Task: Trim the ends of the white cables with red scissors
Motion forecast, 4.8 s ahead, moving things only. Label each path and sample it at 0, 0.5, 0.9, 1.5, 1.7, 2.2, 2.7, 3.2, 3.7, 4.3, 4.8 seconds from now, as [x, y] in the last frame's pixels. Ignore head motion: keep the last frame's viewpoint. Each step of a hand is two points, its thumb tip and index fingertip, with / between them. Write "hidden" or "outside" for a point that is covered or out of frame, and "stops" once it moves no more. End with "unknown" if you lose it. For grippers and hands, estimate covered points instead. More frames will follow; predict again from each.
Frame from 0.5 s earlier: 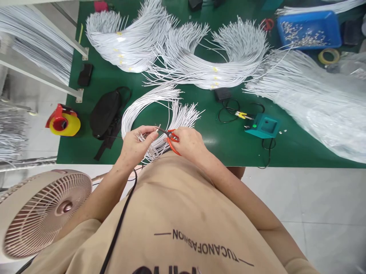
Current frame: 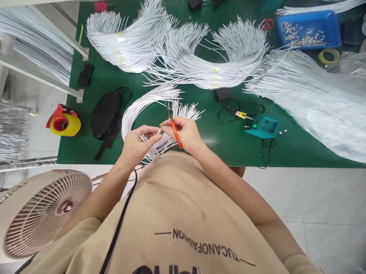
red-handled scissors: [174, 127] [171, 128] [179, 126] [180, 125] [185, 122] [168, 128] [172, 125] [166, 135] [165, 137] [174, 129] [175, 128]
left hand: [161, 136]/[159, 132] [166, 136]/[161, 135] [164, 134]/[162, 134] [164, 136]/[159, 133] [163, 138]/[158, 131] [158, 132]/[154, 126] [160, 133]/[160, 133] [158, 130]/[155, 130] [159, 132]/[155, 131] [159, 132]/[159, 134] [162, 134]/[160, 135]
right hand: [164, 128]/[163, 128] [162, 129]/[162, 130] [164, 126]/[165, 128] [167, 122]/[168, 125] [175, 119]/[171, 117] [159, 128]/[161, 132] [156, 124]/[160, 129] [163, 135]/[171, 141] [165, 137]/[170, 143] [162, 129]/[161, 129] [161, 127]/[158, 128]

